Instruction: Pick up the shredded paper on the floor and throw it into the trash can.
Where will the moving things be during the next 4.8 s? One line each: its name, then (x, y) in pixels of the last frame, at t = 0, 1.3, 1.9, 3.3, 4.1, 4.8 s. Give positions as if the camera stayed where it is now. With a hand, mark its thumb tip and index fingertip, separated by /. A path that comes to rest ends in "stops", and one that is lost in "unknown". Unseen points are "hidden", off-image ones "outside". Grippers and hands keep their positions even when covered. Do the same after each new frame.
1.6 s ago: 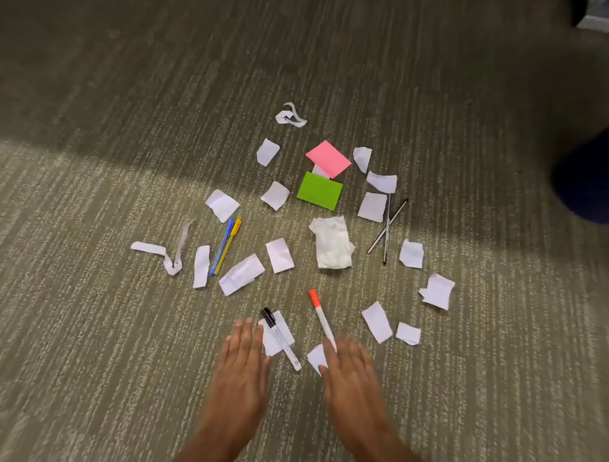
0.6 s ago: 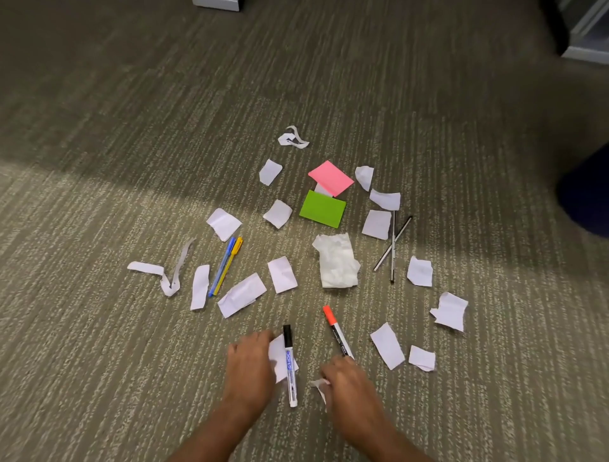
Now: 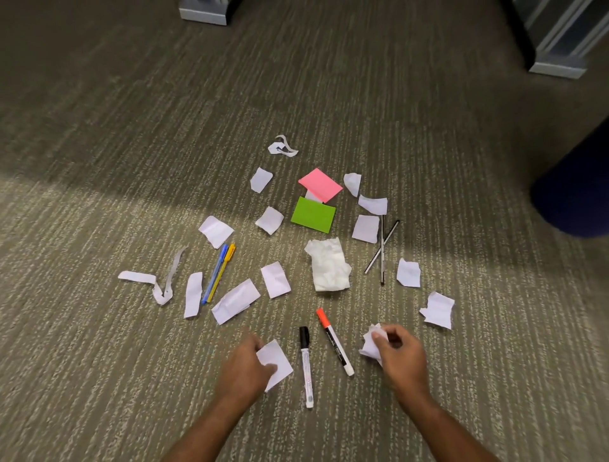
white paper scraps: (274, 363) (247, 302) (244, 297) (195, 289) (234, 309) (234, 307)
white paper scraps: (374, 344) (390, 348) (407, 361) (411, 332) (430, 322) (433, 307)
left hand: (274, 366)/(265, 353) (239, 302)/(238, 297) (236, 296)/(240, 295) (194, 295)/(190, 291) (232, 315)/(221, 306) (231, 313)/(225, 305)
right hand: (374, 334)/(375, 334) (390, 352)/(394, 340) (409, 361)/(411, 354) (401, 333)/(414, 326) (425, 324)/(428, 322) (427, 308)/(433, 306)

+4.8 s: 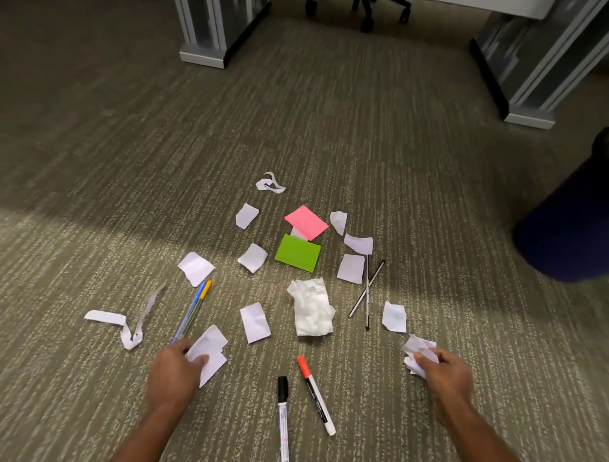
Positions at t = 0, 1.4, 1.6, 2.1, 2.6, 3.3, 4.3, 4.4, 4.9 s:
white paper scraps: (208, 352) (139, 324) (133, 323) (260, 321) (263, 320) (255, 320) (252, 312) (252, 313) (274, 307)
white paper scraps: (420, 355) (351, 344) (349, 341) (362, 343) (358, 341) (312, 315) (395, 318) (394, 320) (422, 311)
crumpled white tissue: (312, 307) (312, 307) (312, 307) (312, 307) (312, 307) (304, 304) (392, 305) (392, 306) (411, 290)
left hand: (205, 359)/(199, 350) (141, 331)/(135, 330) (135, 328)/(130, 330) (266, 328)/(249, 315) (270, 324)/(255, 318) (261, 326)/(255, 319) (257, 316)/(251, 310) (257, 316)/(251, 311) (277, 313)/(272, 307)
right hand: (413, 355)/(419, 354) (344, 341)/(354, 340) (342, 340)/(353, 334) (355, 345)/(368, 331) (352, 344)/(361, 334) (308, 319)/(312, 315) (389, 317)/(400, 313) (390, 321)/(396, 317) (413, 311)/(427, 301)

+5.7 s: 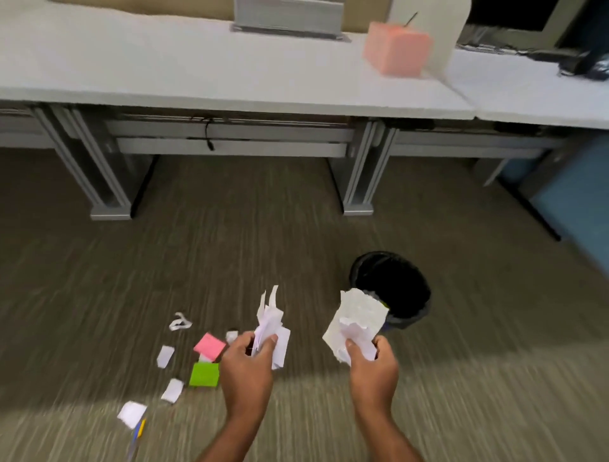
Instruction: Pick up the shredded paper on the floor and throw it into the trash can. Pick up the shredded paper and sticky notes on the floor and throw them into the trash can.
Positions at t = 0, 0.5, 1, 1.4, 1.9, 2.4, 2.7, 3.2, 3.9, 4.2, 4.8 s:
white paper scraps: (271, 331) (377, 271) (384, 281) hidden hidden hidden hidden hidden hidden hidden hidden
white paper scraps: (357, 339) (420, 276) (399, 285) hidden hidden hidden hidden hidden hidden hidden hidden
crumpled white tissue: (357, 319) (413, 275) (391, 285) (378, 295) (378, 295) (378, 295) (378, 295) hidden hidden hidden hidden
left hand: (272, 338)/(268, 349) (376, 277)/(378, 284) (386, 284)/(372, 280) (374, 280)/(357, 268) (258, 319)/(233, 301) (101, 356)/(77, 335) (112, 371)/(94, 357) (144, 398)/(134, 386) (137, 417)/(140, 395) (142, 415)/(142, 396) (125, 420)/(134, 408)
right hand: (351, 343)/(357, 348) (419, 281)/(425, 283) (402, 284)/(409, 280) (383, 282)/(388, 272) (278, 307)/(288, 288) (184, 329)/(204, 305) (207, 336)/(220, 318) (228, 367)/(232, 353) (237, 383)/(237, 373) (237, 386)/(234, 379) (232, 380)/(233, 357)

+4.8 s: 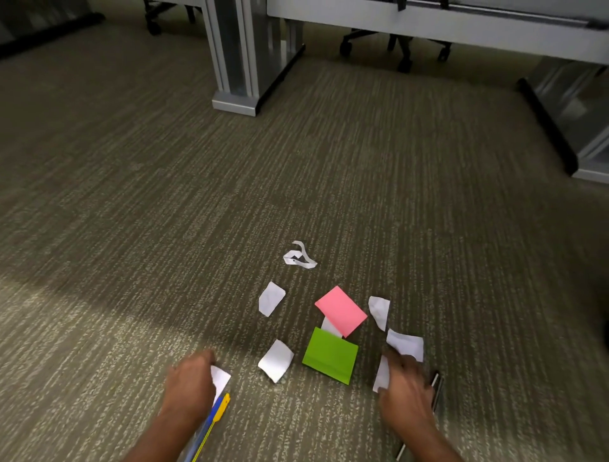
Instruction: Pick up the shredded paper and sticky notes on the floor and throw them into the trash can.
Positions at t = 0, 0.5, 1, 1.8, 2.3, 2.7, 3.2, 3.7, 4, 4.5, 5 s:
white paper scraps: (219, 381) (279, 361) (280, 363) (267, 349) (276, 301) (276, 298) (274, 297) (278, 298) (279, 299) (311, 270) (311, 263)
white paper scraps: (383, 374) (388, 373) (397, 341) (409, 341) (396, 323) (388, 313) (376, 303) (373, 300) (359, 308) (325, 341) (327, 347)
left hand: (197, 380)/(213, 363) (276, 362)/(276, 344) (280, 371)/(268, 360) (268, 354)/(264, 354) (279, 309)/(270, 309) (276, 310)/(272, 311) (275, 307)/(263, 301) (277, 306)/(273, 304) (279, 305)/(276, 305) (305, 275)/(305, 270) (305, 271)/(308, 266)
right hand: (383, 387)/(386, 344) (385, 386)/(395, 355) (397, 349)/(396, 344) (402, 356)/(402, 350) (391, 328)/(402, 313) (384, 319)/(386, 318) (376, 312)/(382, 317) (375, 309)/(378, 306) (358, 316)/(368, 302) (330, 344)/(333, 335) (316, 377)/(330, 354)

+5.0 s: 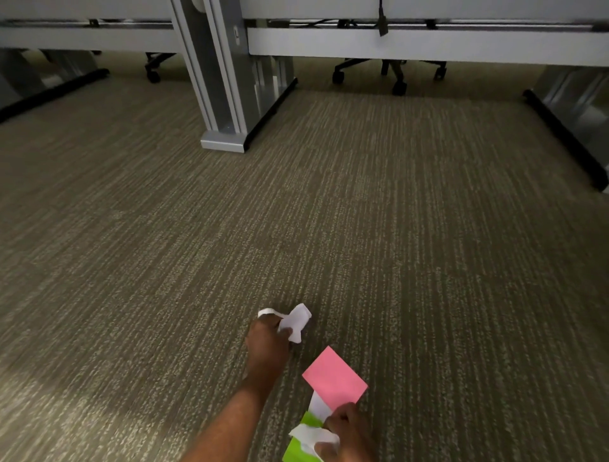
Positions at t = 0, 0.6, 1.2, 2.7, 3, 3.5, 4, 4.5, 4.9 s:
white paper scraps: (294, 322) (266, 358) (234, 389) hidden hidden hidden outside outside outside
white paper scraps: (313, 439) (318, 404) (307, 396) hidden hidden hidden outside outside outside
left hand: (288, 332)/(291, 325) (258, 372)/(261, 363) (221, 411)/(223, 416) unknown
right hand: outside/(317, 452) (312, 426)/(326, 412) (293, 417)/(290, 402) unknown

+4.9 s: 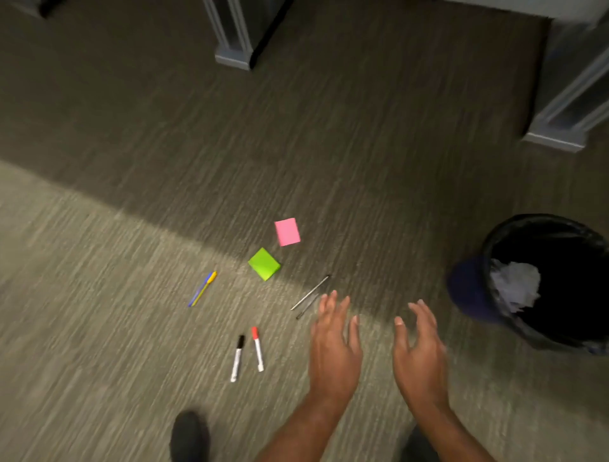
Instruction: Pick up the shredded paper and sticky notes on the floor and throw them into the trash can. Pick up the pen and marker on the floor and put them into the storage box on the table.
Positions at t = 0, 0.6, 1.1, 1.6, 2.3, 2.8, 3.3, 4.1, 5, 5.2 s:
blue and yellow pens: (203, 288) (203, 288) (203, 288) (203, 288) (206, 283) (208, 286) (216, 289) (185, 250) hidden hidden
red-capped marker: (258, 349) (258, 349) (258, 349) (253, 348) (241, 326) (239, 310) (248, 306) (219, 285) hidden hidden
black-capped marker: (237, 358) (237, 358) (237, 358) (237, 358) (232, 327) (232, 311) (240, 307) (201, 279) hidden hidden
left hand: (353, 319)/(347, 298) (163, 359)/(165, 340) (206, 322)/(203, 308) (205, 315)/(204, 303) (202, 295)/(199, 284) (201, 294)/(204, 293) (211, 295)/(210, 292) (168, 269)/(177, 257) unknown
right hand: (399, 324)/(409, 307) (219, 366)/(239, 346) (246, 348)/(257, 335) (244, 344)/(248, 344) (228, 326)/(232, 323) (229, 308)/(230, 309) (238, 305)/(236, 305) (195, 279)/(195, 269) unknown

